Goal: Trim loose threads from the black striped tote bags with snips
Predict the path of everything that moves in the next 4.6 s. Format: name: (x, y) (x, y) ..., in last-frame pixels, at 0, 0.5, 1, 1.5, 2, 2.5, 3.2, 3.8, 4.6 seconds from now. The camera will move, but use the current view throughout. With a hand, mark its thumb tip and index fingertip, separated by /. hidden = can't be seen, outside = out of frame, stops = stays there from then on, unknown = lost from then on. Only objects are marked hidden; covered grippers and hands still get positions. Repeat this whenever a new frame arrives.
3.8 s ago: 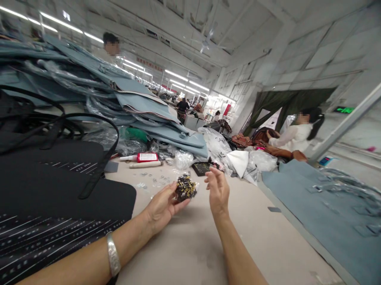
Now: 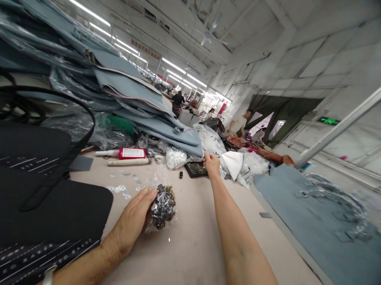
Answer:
cluster of black metal studs: (163, 206) (159, 204) (160, 205) (163, 203) (167, 220) (165, 215) (161, 206) (160, 214) (196, 153)
small clear plastic bag: (161, 208) (158, 206) (159, 206) (163, 200) (168, 218) (165, 213) (162, 203) (161, 210) (194, 148)
left hand: (156, 190)/(157, 195) (154, 188)/(152, 201) (154, 189)/(151, 201) (158, 189)/(157, 197) (168, 199)/(163, 211) (163, 197)/(160, 209) (157, 190)/(154, 201) (159, 196)/(154, 208) (193, 144)/(190, 153)
right hand: (205, 152)/(203, 157) (197, 179)/(199, 178) (203, 183)/(199, 181) (193, 180)/(189, 181) (176, 206)/(185, 202) (180, 200)/(180, 202) (192, 171)/(193, 177) (166, 205)/(174, 205) (205, 155)/(202, 157)

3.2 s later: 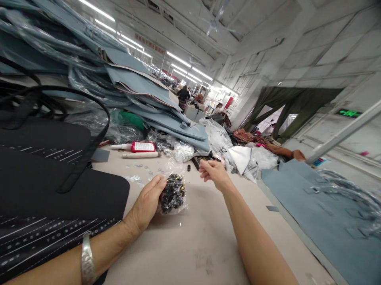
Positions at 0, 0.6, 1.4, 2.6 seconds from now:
cluster of black metal studs: (173, 193) (172, 200) (203, 146) (193, 146)
small clear plastic bag: (173, 191) (172, 197) (201, 142) (193, 144)
left hand: (168, 179)/(166, 189) (170, 185)/(166, 196) (200, 138)/(197, 146) (190, 136)/(186, 144)
right hand: (200, 163)/(200, 169) (176, 193)/(183, 194) (212, 149)/(209, 151) (210, 171)/(205, 169)

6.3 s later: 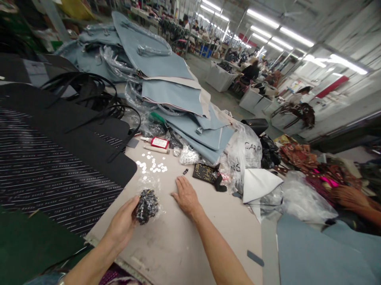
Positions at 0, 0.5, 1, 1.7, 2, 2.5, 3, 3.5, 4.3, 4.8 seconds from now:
cluster of black metal studs: (146, 206) (150, 204) (182, 184) (195, 180) (204, 173) (205, 173) (203, 177) (202, 175) stops
small clear plastic bag: (148, 200) (152, 197) (185, 180) (196, 175) (204, 170) (205, 171) (204, 175) (203, 172) stops
left hand: (140, 198)/(146, 195) (144, 197)/(150, 194) (183, 190)/(181, 190) (195, 174)/(190, 179) (208, 167)/(201, 170) (208, 167)/(201, 170) (206, 169)/(201, 172) (203, 169)/(198, 173) stops
right hand: (173, 194)/(176, 181) (196, 198)/(193, 190) (202, 207)/(199, 198) (209, 185)/(208, 177) (202, 167)/(205, 168) (210, 165)/(207, 172) (206, 169)/(206, 164) (210, 166)/(206, 166) (212, 167)/(209, 170) (208, 170)/(207, 177)

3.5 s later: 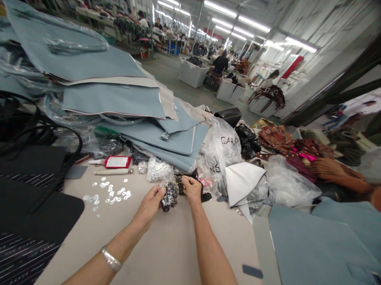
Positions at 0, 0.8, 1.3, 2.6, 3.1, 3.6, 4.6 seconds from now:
small clear plastic bag: (170, 192) (167, 192) (168, 191) (167, 197) (167, 193) (167, 194) (164, 198)
left hand: (168, 188)/(166, 193) (165, 189)/(163, 193) (165, 189)/(163, 192) (165, 196)/(164, 198) stops
right hand: (182, 178)/(178, 179) (183, 180)/(181, 184) (176, 186)/(179, 194) (174, 188)/(174, 192) (182, 181)/(182, 181) (174, 187)/(175, 191) (170, 192)/(168, 195)

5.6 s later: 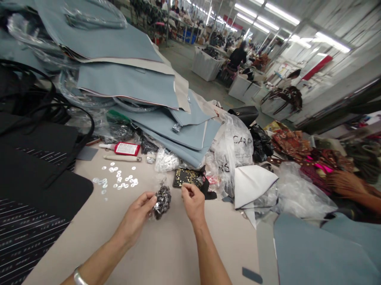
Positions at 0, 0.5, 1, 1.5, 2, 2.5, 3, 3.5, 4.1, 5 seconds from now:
cluster of black metal studs: (162, 201) (153, 213) (130, 256) (119, 271) (124, 240) (139, 218) stops
small clear plastic bag: (163, 197) (155, 204) (137, 243) (121, 258) (127, 254) (137, 241) (130, 228) (70, 216) (174, 234) (227, 220)
left hand: (160, 197)/(160, 197) (144, 213)/(148, 209) (112, 268)/(121, 251) (108, 272)/(110, 271) (103, 248)/(109, 248) (110, 236)/(110, 242) (89, 228)/(85, 227) (34, 237)/(38, 233) outside outside
right hand: (183, 188)/(181, 188) (157, 229)/(158, 220) (143, 274)/(144, 278) outside outside (123, 266)/(120, 277) (135, 256)/(142, 243) (175, 204)/(182, 193) (166, 265)/(170, 260) (229, 260)/(230, 250)

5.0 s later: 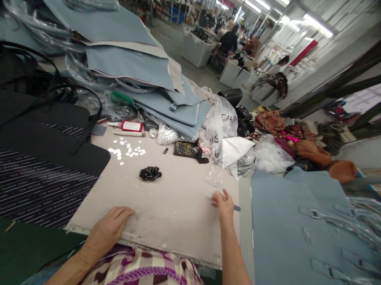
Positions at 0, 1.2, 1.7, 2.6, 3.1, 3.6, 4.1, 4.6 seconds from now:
left hand: (126, 216)/(133, 212) (121, 181)/(118, 174) stops
right hand: (216, 191)/(217, 189) (197, 161)/(196, 162) (188, 160)/(187, 161) (185, 162)/(185, 163) (182, 161)/(183, 162) stops

